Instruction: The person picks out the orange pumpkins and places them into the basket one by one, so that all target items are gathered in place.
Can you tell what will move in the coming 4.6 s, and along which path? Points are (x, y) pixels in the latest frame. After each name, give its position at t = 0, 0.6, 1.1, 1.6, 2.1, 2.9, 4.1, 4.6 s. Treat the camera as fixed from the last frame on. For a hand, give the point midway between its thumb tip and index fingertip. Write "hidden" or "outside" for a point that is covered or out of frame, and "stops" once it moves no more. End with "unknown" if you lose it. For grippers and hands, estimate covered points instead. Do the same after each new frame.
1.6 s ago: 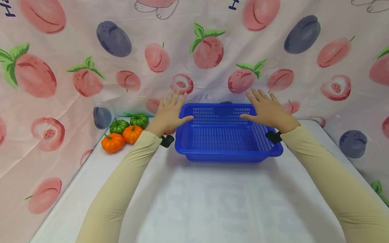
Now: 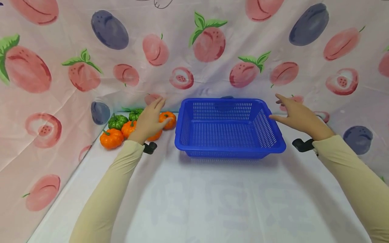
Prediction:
left hand: (170, 108) (159, 111) (153, 115) (149, 121) (150, 123) (150, 124) (151, 127) (152, 129)
right hand: (272, 106) (282, 108) (283, 112) (279, 121) (277, 125) stops

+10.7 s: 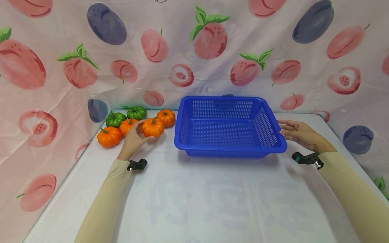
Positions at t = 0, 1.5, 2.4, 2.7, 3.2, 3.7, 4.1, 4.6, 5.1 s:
small orange pumpkin: (153, 128) (169, 105) (192, 98) (201, 97) (213, 97) (220, 102) (225, 103) (232, 106) (238, 108)
left hand: (152, 128) (167, 105) (190, 97) (200, 97) (212, 98) (218, 101) (223, 102) (230, 105) (236, 107)

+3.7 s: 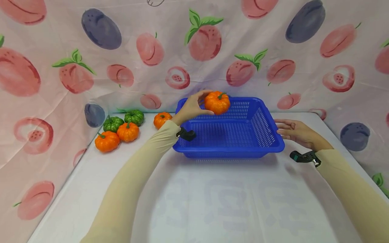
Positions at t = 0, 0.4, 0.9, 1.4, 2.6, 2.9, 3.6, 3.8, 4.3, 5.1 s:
small orange pumpkin: (217, 103) (222, 104) (229, 106) (235, 109) (239, 110) (240, 111) (241, 122) (241, 123) stops
left hand: (215, 102) (219, 103) (227, 106) (233, 108) (237, 110) (239, 111) (240, 120) (240, 122) stops

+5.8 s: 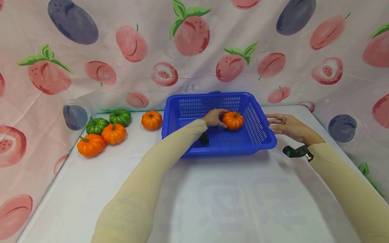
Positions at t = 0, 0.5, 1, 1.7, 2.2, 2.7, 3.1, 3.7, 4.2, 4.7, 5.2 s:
left hand: (229, 120) (227, 118) (227, 117) (223, 117) (221, 114) (218, 109) (219, 105) (214, 100) (207, 98) (201, 98) (193, 98)

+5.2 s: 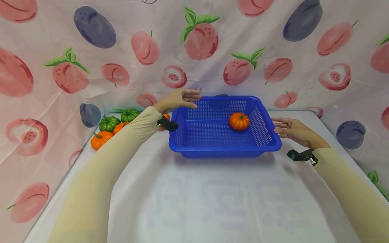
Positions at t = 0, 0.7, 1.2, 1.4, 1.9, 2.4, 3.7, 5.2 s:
left hand: (200, 99) (179, 95) (168, 98) (165, 99) (159, 102) (158, 106) (158, 112) unknown

